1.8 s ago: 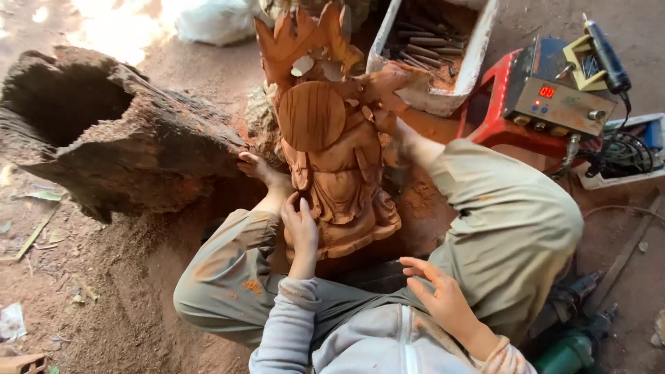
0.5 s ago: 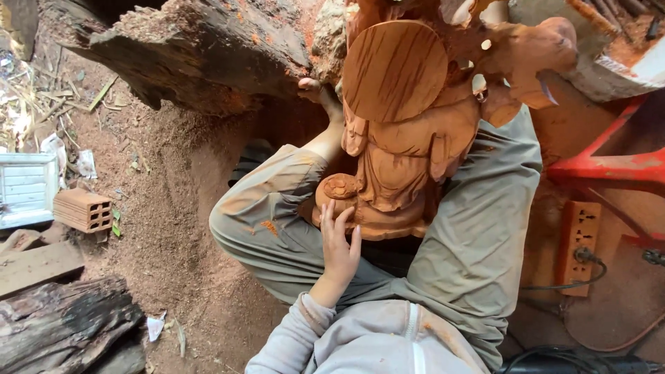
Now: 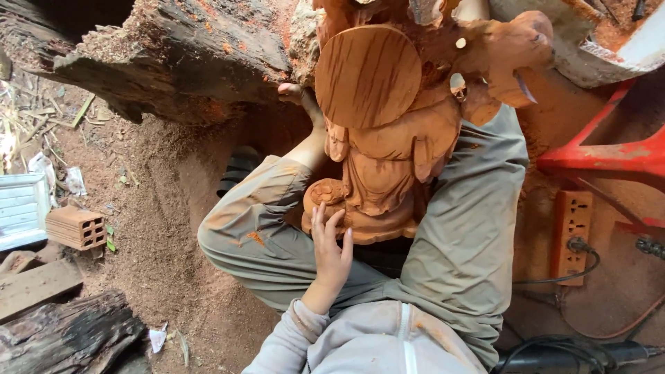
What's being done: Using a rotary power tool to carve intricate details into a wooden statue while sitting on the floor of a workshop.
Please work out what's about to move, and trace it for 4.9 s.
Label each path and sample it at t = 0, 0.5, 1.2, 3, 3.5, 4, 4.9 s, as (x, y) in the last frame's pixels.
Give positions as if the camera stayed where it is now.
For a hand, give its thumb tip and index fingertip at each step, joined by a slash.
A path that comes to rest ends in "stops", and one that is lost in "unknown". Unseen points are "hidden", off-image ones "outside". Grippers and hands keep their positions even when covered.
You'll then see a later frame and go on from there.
black rotary carving handpiece with coiled cord: hidden hidden (460, 249) (344, 243) (358, 244) (371, 241) (403, 229)
left hand: (350, 228)/(345, 209) (400, 242)/(407, 226) (379, 225)/(395, 233) (351, 251)/(349, 256) (365, 253)/(358, 271) (368, 250)/(366, 270) (398, 228)/(407, 236)

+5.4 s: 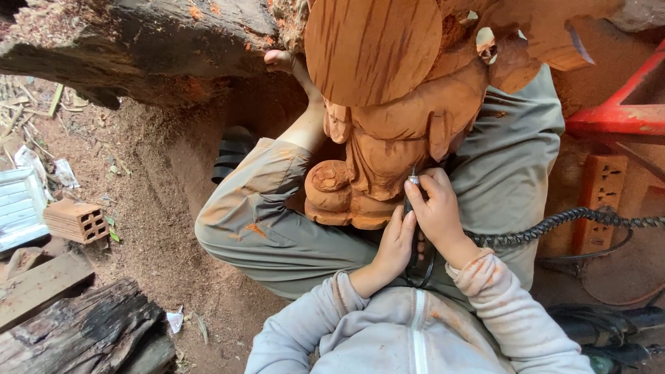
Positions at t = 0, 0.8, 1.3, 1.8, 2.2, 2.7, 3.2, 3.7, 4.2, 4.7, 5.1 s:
black rotary carving handpiece with coiled cord: (412, 216) (393, 235) (381, 228) (385, 224) (382, 229) (396, 237) (396, 237) (396, 232) stops
left hand: (409, 212)/(419, 218) (392, 229)/(400, 234) (382, 233)/(379, 211) (388, 230)/(388, 203) (382, 233)/(382, 204) (392, 237)/(386, 210) (393, 236)/(385, 209) (395, 235)/(391, 206) (397, 235)/(392, 207) (388, 237)/(383, 208) (392, 236)/(387, 206)
right hand: (407, 182)/(414, 193) (386, 205)/(404, 222) (386, 204)/(395, 223) (391, 203)/(396, 220) (384, 204)/(395, 221) (388, 207)/(403, 223) (388, 207)/(401, 222) (395, 204)/(407, 222) (395, 204)/(408, 220) (385, 207)/(400, 222) (391, 205)/(403, 221)

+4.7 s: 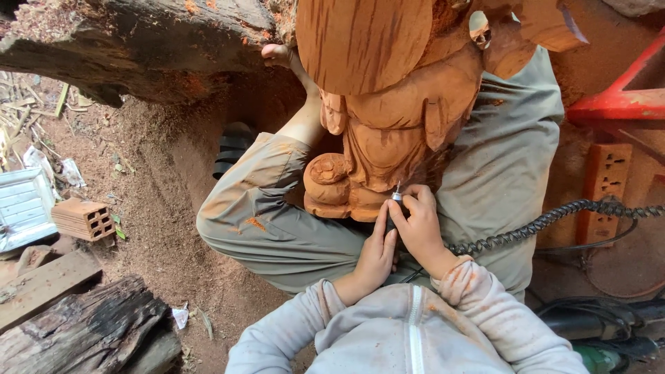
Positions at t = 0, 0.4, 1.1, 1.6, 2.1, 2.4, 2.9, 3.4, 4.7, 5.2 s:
black rotary carving handpiece with coiled cord: (392, 228) (395, 226) (396, 218) (390, 216) (386, 217) (383, 219) (383, 218) (426, 228) (431, 224) (430, 223)
left hand: (391, 231)/(386, 203) (395, 230)/(390, 200) (397, 223)/(393, 194) (394, 223)/(388, 191) (391, 225)/(389, 192) (384, 225)/(382, 193) (384, 226)/(382, 193) (430, 239)/(425, 224) (437, 228)/(432, 215) (435, 225)/(431, 213)
right hand: (388, 201)/(403, 216) (394, 199)/(406, 215) (395, 190)/(407, 211) (391, 191)/(402, 209) (391, 192)/(403, 214) (385, 193)/(399, 214) (384, 195)/(399, 216) (412, 202)/(423, 208) (406, 201)/(421, 207) (405, 196)/(423, 204)

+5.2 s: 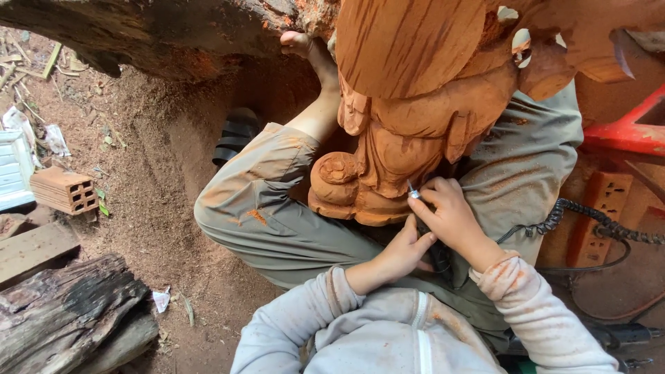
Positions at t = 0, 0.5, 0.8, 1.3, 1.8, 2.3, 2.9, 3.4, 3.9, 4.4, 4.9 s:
black rotary carving handpiece with coiled cord: (430, 231) (436, 216) (433, 213) (427, 221) (403, 221) (389, 202) (401, 188) (389, 201) (382, 209) (376, 204) (381, 196)
left hand: (435, 233)/(431, 221) (443, 217)/(436, 210) (443, 217)/(433, 211) (434, 222)/(427, 219) (412, 226)/(414, 216) (393, 208)/(392, 205) (410, 195)/(404, 189) (396, 209)/(389, 209) (390, 218)/(379, 216) (388, 209)/(378, 207) (389, 205)/(378, 195)
right hand: (409, 201)/(425, 210) (428, 177)/(439, 192) (427, 176)/(437, 192) (416, 186)/(428, 197) (406, 192)/(418, 211) (401, 179)/(400, 203) (417, 165)/(406, 183) (399, 180)/(395, 201) (396, 187)/(389, 209) (390, 183)/(380, 192) (396, 176)/(383, 190)

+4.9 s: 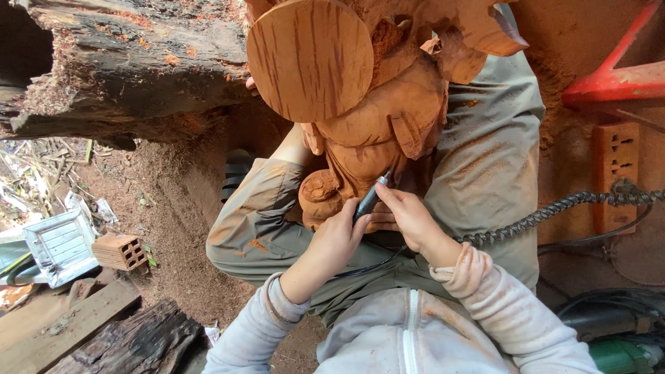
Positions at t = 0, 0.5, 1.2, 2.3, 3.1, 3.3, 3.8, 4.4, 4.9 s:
black rotary carving handpiece with coiled cord: (365, 207) (382, 229) (377, 233) (375, 240) (407, 205) (407, 205) (405, 216) (389, 214) (393, 214)
left hand: (367, 216)/(361, 207) (387, 243)/(381, 241) (379, 236)/(386, 236) (377, 244)/(384, 245) (407, 209)/(411, 196) (410, 208)/(415, 194) (410, 214)/(407, 199) (390, 218)/(394, 216) (397, 219)/(402, 215)
right hand: (375, 185)/(370, 199) (380, 208)/(385, 225) (371, 210)/(393, 226) (368, 215)/(389, 232) (395, 173)/(412, 187) (394, 174)/(409, 185) (390, 186)/(407, 194) (389, 188)/(403, 203) (389, 185)/(399, 201)

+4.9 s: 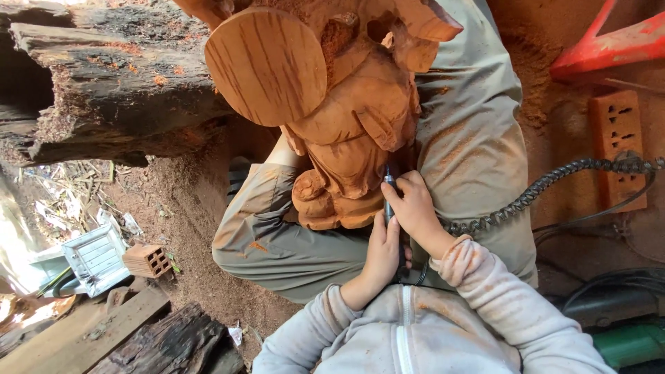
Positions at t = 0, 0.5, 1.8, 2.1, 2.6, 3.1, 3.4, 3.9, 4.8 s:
black rotary carving handpiece with coiled cord: (389, 213) (382, 215) (376, 218) stops
left hand: (392, 218)/(400, 213) (386, 222)/(390, 214) (378, 224)/(382, 219) (380, 224)/(383, 224) (375, 222)/(372, 217) (380, 226)/(381, 219) (377, 224)/(377, 218) (378, 224)/(377, 219) (380, 223)/(381, 225)
right hand: (382, 185)/(395, 200) (377, 187)/(390, 201) (370, 191)/(388, 207) stops

